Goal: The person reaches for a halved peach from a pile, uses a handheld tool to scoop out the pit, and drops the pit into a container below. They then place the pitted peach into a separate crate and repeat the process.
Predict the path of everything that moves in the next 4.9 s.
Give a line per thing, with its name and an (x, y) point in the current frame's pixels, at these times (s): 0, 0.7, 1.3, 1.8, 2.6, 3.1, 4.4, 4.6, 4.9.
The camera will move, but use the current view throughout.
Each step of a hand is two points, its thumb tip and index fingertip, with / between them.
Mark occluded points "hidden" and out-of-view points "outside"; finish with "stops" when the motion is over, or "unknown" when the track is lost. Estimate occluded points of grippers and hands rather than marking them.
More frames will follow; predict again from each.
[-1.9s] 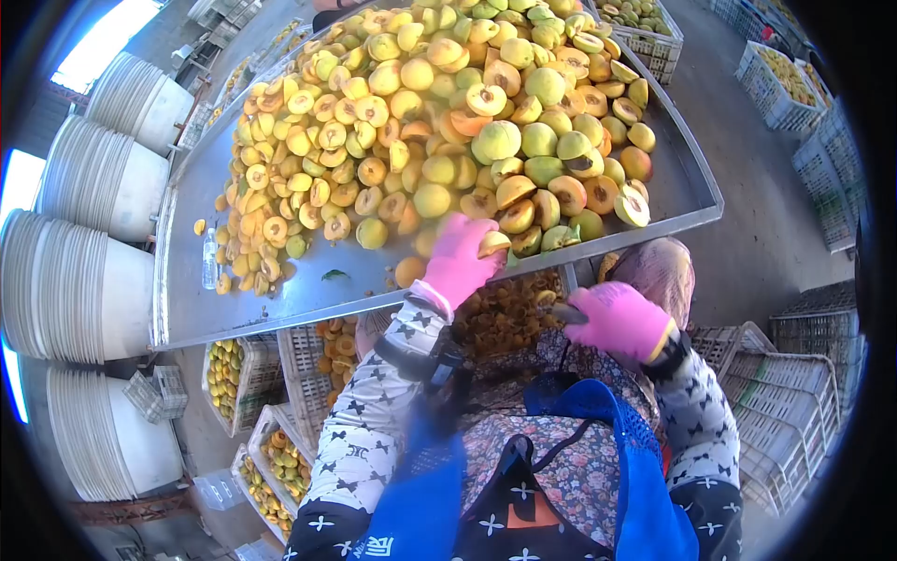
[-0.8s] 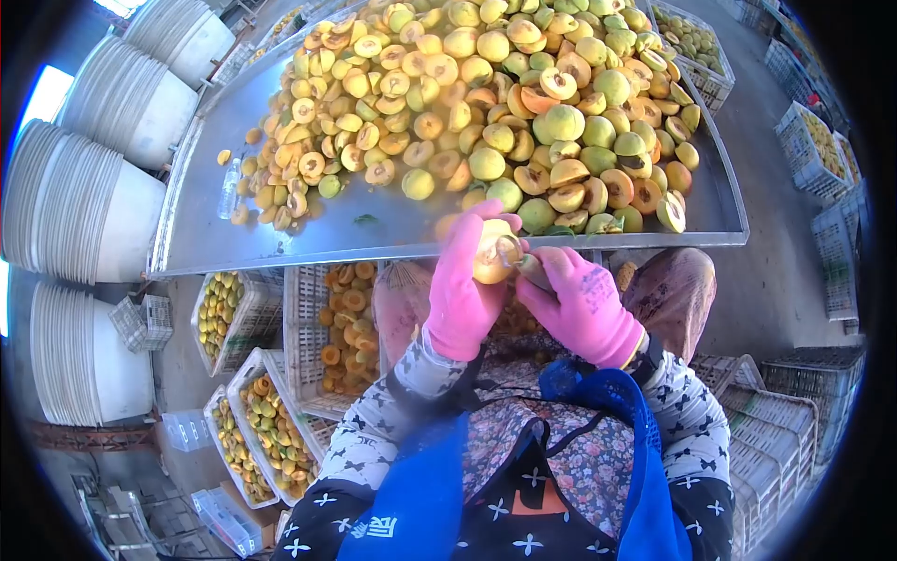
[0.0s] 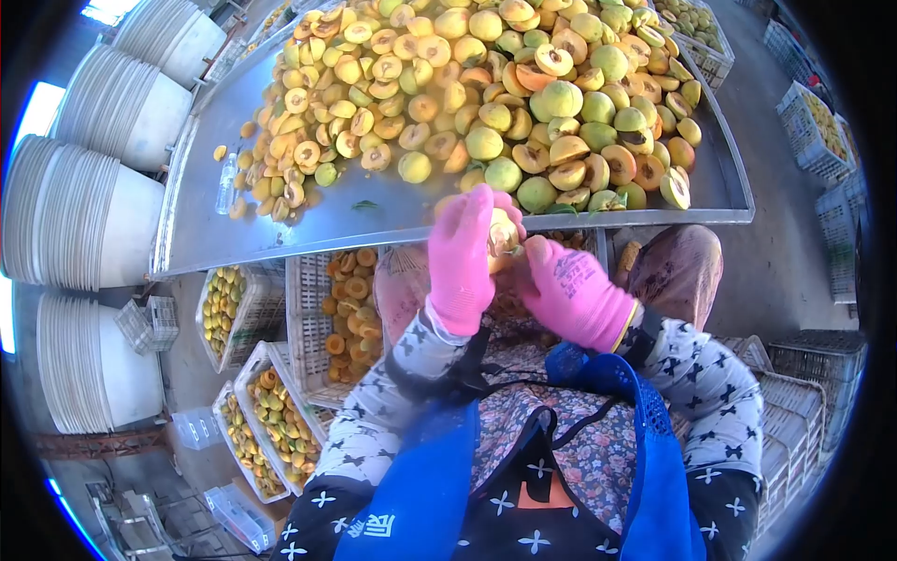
metal pitting tool: (519, 251) (560, 202) (518, 228) (509, 243) (490, 266) (489, 281) (594, 278) (588, 239) (555, 189)
yellow peach half: (500, 236) (479, 226) (479, 209) (484, 226) (472, 228) (477, 238) hidden hidden hidden
yellow peach half: hidden hidden hidden hidden hidden hidden (457, 153) (448, 154) (520, 211)
left hand: (493, 202)/(500, 198) (506, 216)/(496, 183) (452, 190)/(476, 165) (487, 208)/(488, 195) (439, 195)/(476, 195) (445, 197)/(485, 207) (462, 166)/(456, 137) (451, 173)/(446, 143) (492, 234)/(482, 180)
right hand: (518, 282)/(529, 259) (542, 214)/(554, 193) (528, 246)/(533, 218) (506, 276)/(513, 247) (486, 305)/(494, 289) (484, 313)/(490, 299) (596, 303)/(596, 281) (574, 258)/(574, 247) (537, 205)/(524, 202)

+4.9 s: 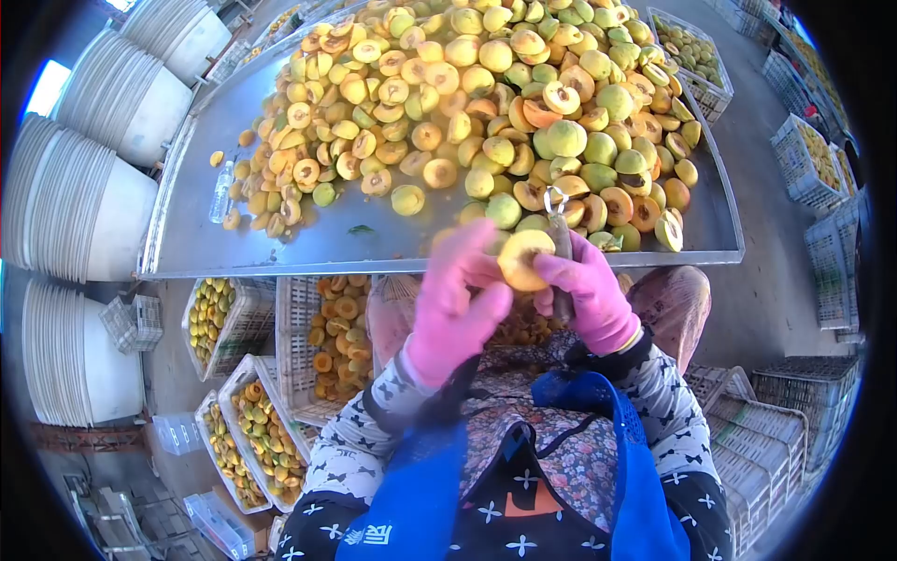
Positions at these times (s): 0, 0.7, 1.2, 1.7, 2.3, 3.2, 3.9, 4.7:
metal pitting tool: (559, 238) (515, 279) (506, 306) (534, 325) (584, 320) (502, 263) (501, 305) (558, 331)
yellow peach half: (526, 259) (488, 277) (496, 275) (480, 293) hidden hidden hidden hidden
yellow peach half: hidden hidden hidden hidden (443, 163) (467, 242) (488, 273) hidden
left hand: (497, 281)/(492, 229) (500, 272)/(499, 237) (471, 239)/(495, 236) (471, 246)/(504, 272) (451, 180)/(443, 148) (444, 219)/(464, 195) (461, 224)/(491, 225) (362, 296)/(357, 281)
right hand: (542, 255)/(528, 249) (515, 305)/(525, 272) (489, 341)/(494, 332) (529, 369)/(529, 369) (580, 339)/(582, 320) (502, 290)/(510, 250) (490, 345)/(497, 326) (561, 351)/(571, 330)

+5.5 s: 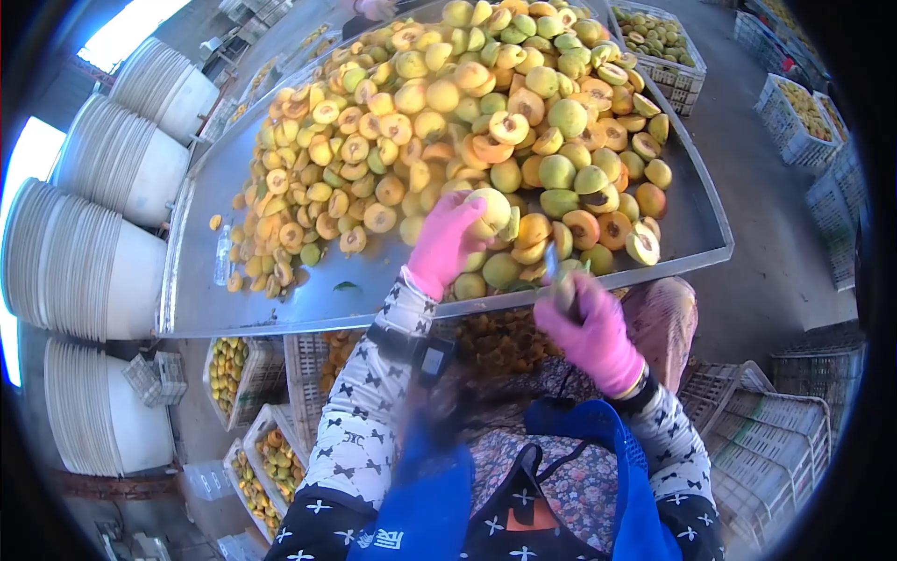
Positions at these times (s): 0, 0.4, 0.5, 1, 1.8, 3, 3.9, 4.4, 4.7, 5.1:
metal pitting tool: (559, 285) (496, 243) (513, 231) (461, 305) (462, 361) (471, 298) (463, 339) (462, 335) (451, 354) (453, 355)
large green-yellow peach half: (488, 210) (462, 275) (436, 285) (419, 305) (443, 322) (445, 319) (424, 339) (428, 325) (436, 332) (432, 336)
green peach half with ragged flesh: (505, 222) (493, 254) (498, 249) (487, 212) stops
left hand: (480, 209)/(480, 199) (457, 259)/(482, 258) (419, 264)/(455, 252) (415, 286)/(433, 257) (419, 295)/(451, 291) (435, 298)/(440, 271) (424, 317)/(433, 293) (433, 308)/(438, 290) (420, 296)/(444, 299) (406, 296)/(439, 305)
right hand: (538, 315)/(550, 282) (473, 281)/(474, 241) (486, 257)/(482, 241) (463, 325)/(467, 293) (449, 401)/(455, 391) (458, 321)/(466, 286) (471, 356)/(476, 340) (468, 362)/(480, 343) (439, 382)/(453, 367) (450, 374)/(458, 357)

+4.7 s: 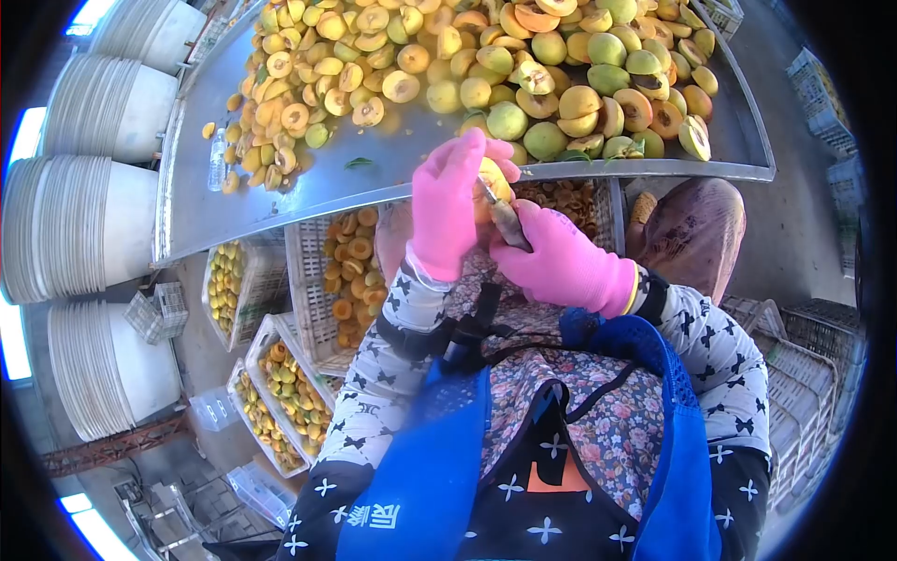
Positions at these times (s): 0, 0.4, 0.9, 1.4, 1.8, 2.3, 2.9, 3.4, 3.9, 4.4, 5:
metal pitting tool: (505, 219) (502, 225) (504, 231) (504, 224) (504, 239) (493, 250) (563, 231) (605, 235) (508, 107) (504, 153) (493, 197)
large green-yellow peach half: (491, 187) (484, 193) (486, 198) (489, 191) (491, 202) (477, 207) hidden hidden hidden hidden hidden
yellow peach half: (401, 86) (401, 86) (401, 86) (401, 86) (401, 86) (401, 86) (401, 86) (382, 80) (470, 136) (457, 137) (459, 160)
left hand: (475, 138)/(500, 148) (452, 141)/(492, 156) (471, 141)/(502, 167) (480, 141)/(508, 168) (477, 151)/(506, 184) (442, 150)/(494, 173) (317, 235)/(309, 223) (412, 97)/(397, 78) (441, 109)/(444, 79) (426, 117)/(443, 90) (418, 123)/(448, 117)
right hand: (490, 254)/(506, 236) (498, 249)/(507, 228) (497, 267)/(506, 263) (499, 261)/(501, 259) (502, 280)/(506, 280) (489, 294)/(499, 295) (567, 251)/(580, 242) (617, 266)/(611, 245) (481, 140)/(484, 117) (510, 176)/(509, 141) (488, 234)/(494, 203)

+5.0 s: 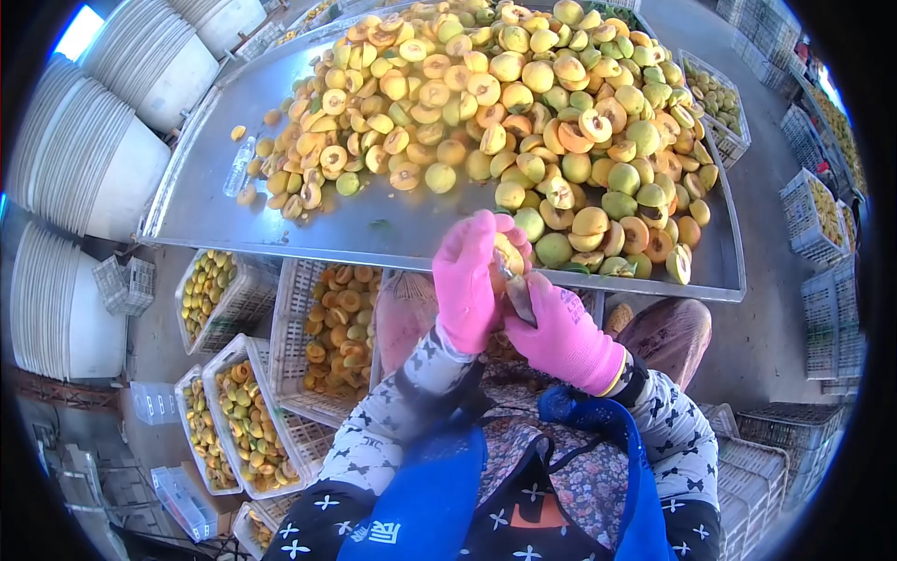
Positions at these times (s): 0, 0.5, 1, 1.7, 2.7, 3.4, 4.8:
metal pitting tool: (517, 293) (506, 295) (497, 304) (513, 334) (595, 311) (568, 253) (526, 316)
yellow peach half: (505, 259) (492, 266) (490, 270) (488, 286) hidden hidden hidden
yellow peach half: hidden hidden hidden hidden (499, 137) (536, 247) (524, 277)
left hand: (483, 221)/(504, 221) (456, 230)/(493, 238) (460, 232)/(498, 247) (480, 243)/(506, 274) (510, 150)/(496, 128) (542, 253)/(536, 203) (509, 237)/(533, 249)
right hand: (507, 321)/(517, 298) (499, 324)/(511, 301) (491, 327)/(503, 310) (509, 374)/(509, 367) (591, 330)/(596, 304) (549, 273)/(541, 263) (511, 349)/(516, 343)

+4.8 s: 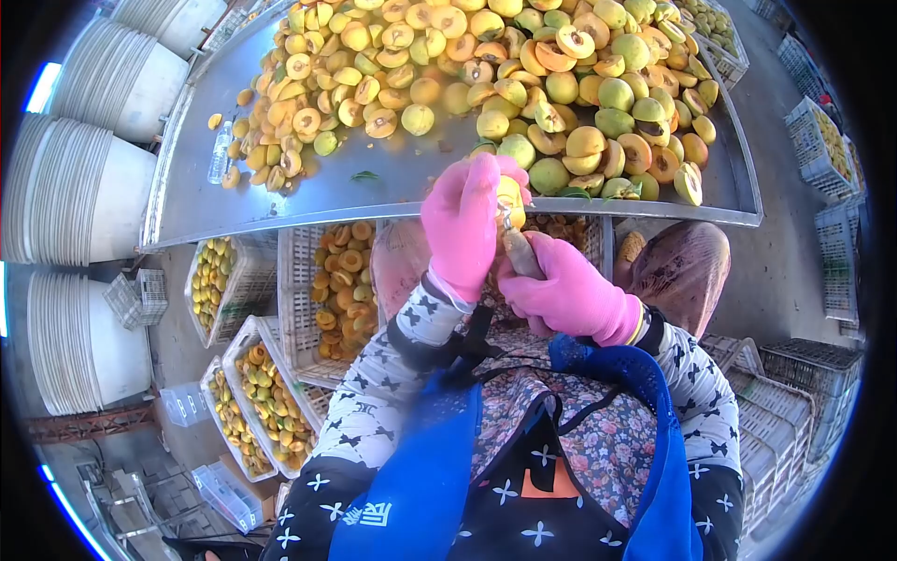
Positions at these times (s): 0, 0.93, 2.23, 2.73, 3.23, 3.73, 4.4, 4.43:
metal pitting tool: (519, 250) (547, 285) (582, 254) (577, 270) (551, 205) (559, 235) (556, 235) (549, 234)
yellow peach half: (507, 205) (344, 246) hidden hidden hidden hidden hidden hidden
yellow peach half: hidden hidden (485, 142) (474, 179) (522, 233) (477, 250) (481, 247) (480, 237)
left hand: (481, 161)/(514, 172) (354, 216)/(355, 204) (450, 127)/(477, 104) (451, 157)/(478, 140) (506, 193)/(535, 178) (491, 255)/(503, 211) (465, 221)/(497, 208) (469, 221)/(497, 204)
right hand: (505, 289)/(512, 282) (553, 302)/(555, 289) (581, 281)/(591, 259) (575, 286)/(593, 275) (534, 223)/(540, 191) (554, 252)/(560, 221) (545, 259)/(548, 212) (541, 259)/(543, 209)

